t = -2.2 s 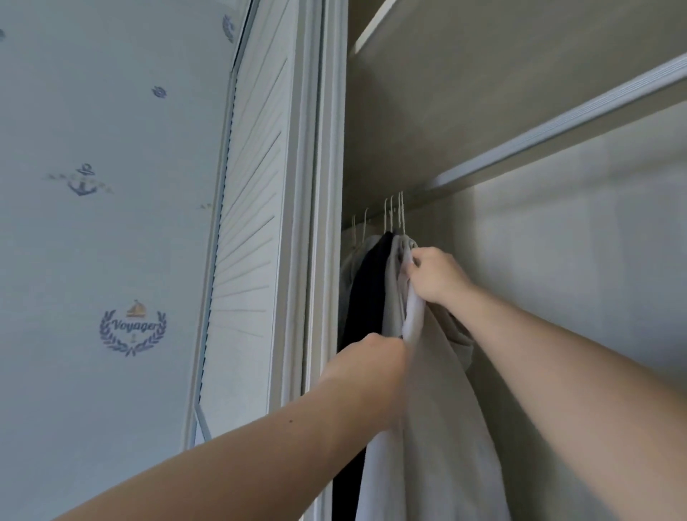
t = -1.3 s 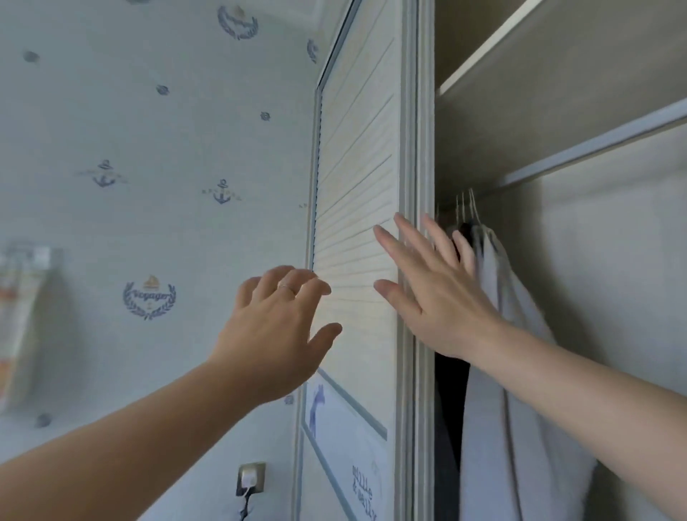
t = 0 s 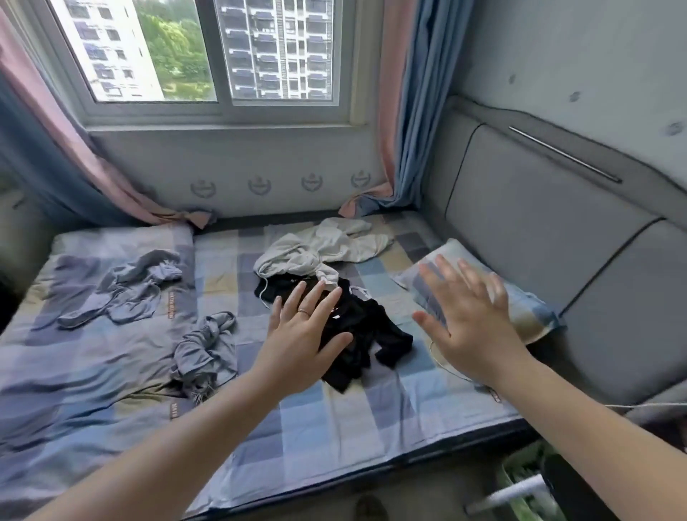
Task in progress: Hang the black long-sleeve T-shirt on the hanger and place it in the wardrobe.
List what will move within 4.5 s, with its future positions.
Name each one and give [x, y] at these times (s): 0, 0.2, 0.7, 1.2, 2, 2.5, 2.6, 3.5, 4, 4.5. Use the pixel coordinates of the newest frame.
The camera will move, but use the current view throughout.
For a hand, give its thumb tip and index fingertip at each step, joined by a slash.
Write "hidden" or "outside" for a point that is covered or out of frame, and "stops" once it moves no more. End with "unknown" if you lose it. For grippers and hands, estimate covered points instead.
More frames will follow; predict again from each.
black long-sleeve T-shirt: [363, 335] [363, 335] [363, 335] [363, 335] [346, 340] [359, 334] [359, 324] [346, 251] [365, 264] [401, 278]
left hand: [348, 330]/[338, 284] [341, 306]/[327, 276] [320, 346]/[309, 336] [322, 392]/[317, 383] [335, 373]/[335, 378] [355, 282]/[356, 287] [360, 260]/[358, 265] [368, 108]/[354, 134] [359, 182]/[355, 167] [417, 212]/[404, 201]
right hand: [419, 309]/[420, 266] [410, 288]/[410, 259] [373, 319]/[377, 303] [355, 376]/[357, 362] [356, 365]/[355, 368] [383, 265]/[381, 267] [385, 239]/[383, 241] [393, 188]/[391, 189] [393, 156]/[383, 164] [399, 136]/[394, 144]

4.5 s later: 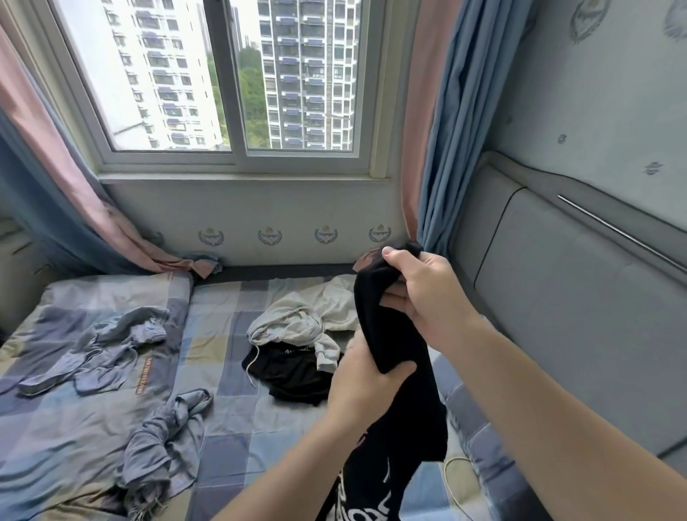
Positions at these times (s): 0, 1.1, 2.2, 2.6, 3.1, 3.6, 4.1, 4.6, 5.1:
black long-sleeve T-shirt: [397, 414] [337, 413] [360, 445] [329, 452] [383, 440] [379, 417] [317, 441] [313, 464] [375, 458]
left hand: [410, 361]/[394, 334] [324, 292]/[336, 303] [339, 362]/[350, 367] [346, 381]/[362, 376] [381, 438]/[375, 397] [315, 348]/[331, 355] [344, 341]/[354, 360] [308, 362]/[303, 359] [306, 400]/[317, 402]
right hand: [384, 252]/[377, 262] [363, 403]/[363, 417] [366, 399]/[371, 347] [369, 403]/[357, 408] [410, 321]/[398, 332] [469, 300]/[468, 311] [342, 407]/[328, 385] [357, 362]/[362, 371] [372, 349]/[371, 348]

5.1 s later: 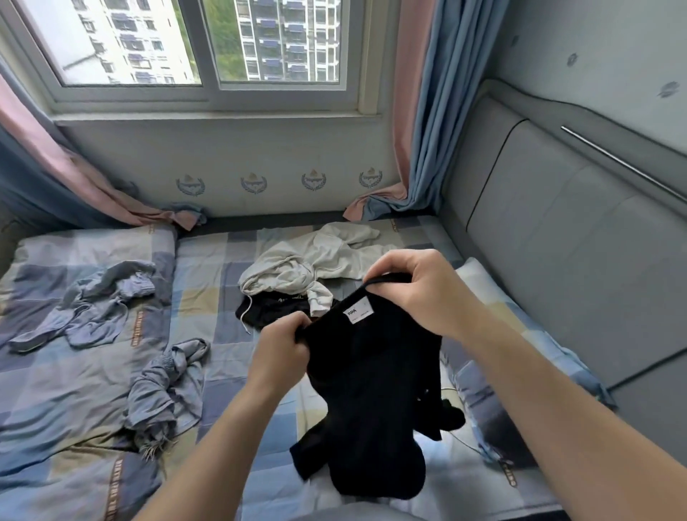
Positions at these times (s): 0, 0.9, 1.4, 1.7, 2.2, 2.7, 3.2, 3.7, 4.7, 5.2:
black long-sleeve T-shirt: [370, 392] [378, 388] outside hidden hidden hidden hidden hidden hidden hidden
left hand: [298, 342]/[310, 343] [343, 303]/[335, 314] [437, 512]/outside unknown
right hand: [366, 287]/[364, 285] [510, 381]/[495, 391] outside unknown

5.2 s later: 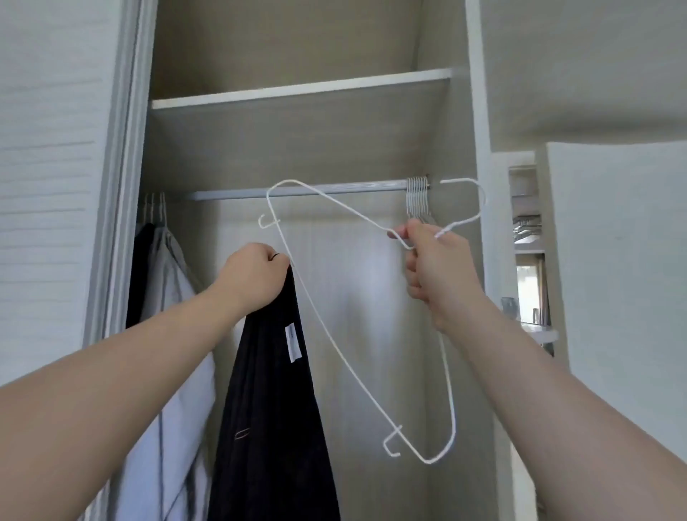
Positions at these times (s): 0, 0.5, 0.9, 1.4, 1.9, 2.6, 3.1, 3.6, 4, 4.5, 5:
black long-sleeve T-shirt: [274, 414] outside hidden hidden hidden hidden hidden hidden hidden hidden hidden
white wire hanger: [376, 295] outside hidden hidden hidden hidden hidden hidden hidden hidden hidden
left hand: [274, 256]/[266, 275] [290, 501]/[303, 500] outside unknown
right hand: [407, 232]/[394, 240] outside unknown

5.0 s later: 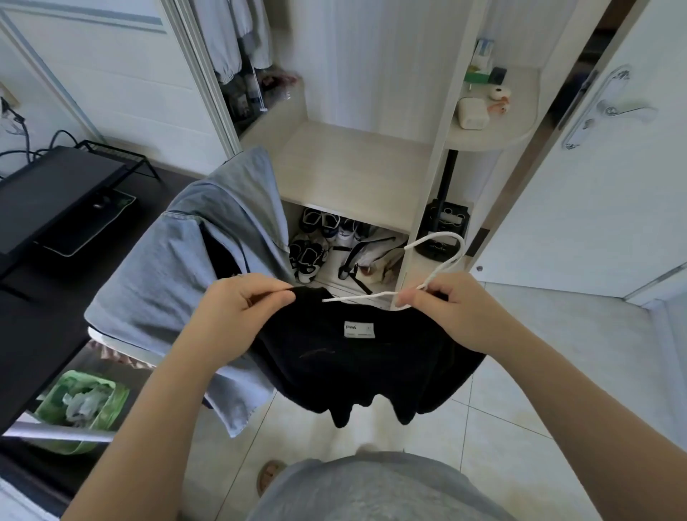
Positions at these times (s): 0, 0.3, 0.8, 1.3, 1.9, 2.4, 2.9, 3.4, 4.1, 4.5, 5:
black long-sleeve T-shirt: [360, 360] [368, 360] [359, 351] [362, 357] [365, 347] [338, 336] [337, 328] [348, 306] [400, 169] outside outside
white wire hanger: [399, 301] [400, 290] [407, 286] [407, 284] [368, 262] [335, 258] [341, 239] [368, 194] outside outside outside
left hand: [291, 296]/[301, 295] [299, 301]/[310, 299] [250, 287]/[257, 279] [236, 284]/[249, 287] [266, 272]/[276, 267] [238, 281]/[248, 276] [241, 269]/[252, 261] [268, 211]/[277, 204] outside outside outside
right hand: [397, 293]/[405, 315] [401, 279]/[402, 301] [409, 281]/[413, 309] [413, 277]/[410, 303] [420, 308]/[416, 296] [450, 297]/[446, 298] [430, 281]/[441, 234] [461, 234]/[449, 230] outside outside outside

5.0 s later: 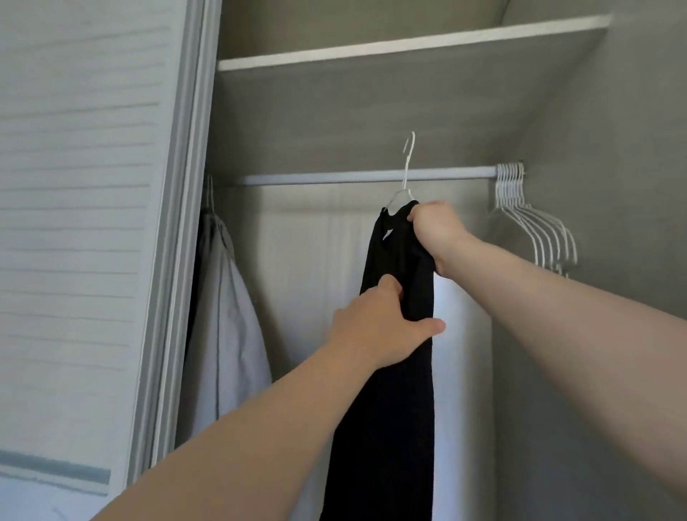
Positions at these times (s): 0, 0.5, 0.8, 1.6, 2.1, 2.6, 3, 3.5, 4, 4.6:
black long-sleeve T-shirt: [389, 387] [371, 333] [368, 342] [336, 363] [225, 374] [212, 378] [228, 381] [228, 381] hidden hidden
white wire hanger: [405, 196] [390, 194] [390, 212] [331, 217] [253, 217] [225, 222] [224, 218] [224, 218] hidden hidden
left hand: [440, 324]/[403, 302] [362, 269]/[367, 265] [360, 284]/[364, 281] [280, 300]/[285, 299] [222, 307]/[231, 303] [217, 319]/[225, 311] [241, 321]/[227, 304] outside unknown
right hand: [413, 224]/[401, 223] [400, 200]/[399, 202] [394, 224]/[393, 226] [323, 241]/[327, 252] [255, 239]/[260, 254] [227, 249]/[227, 256] [248, 262]/[248, 236] [95, 380]/[85, 294] unknown

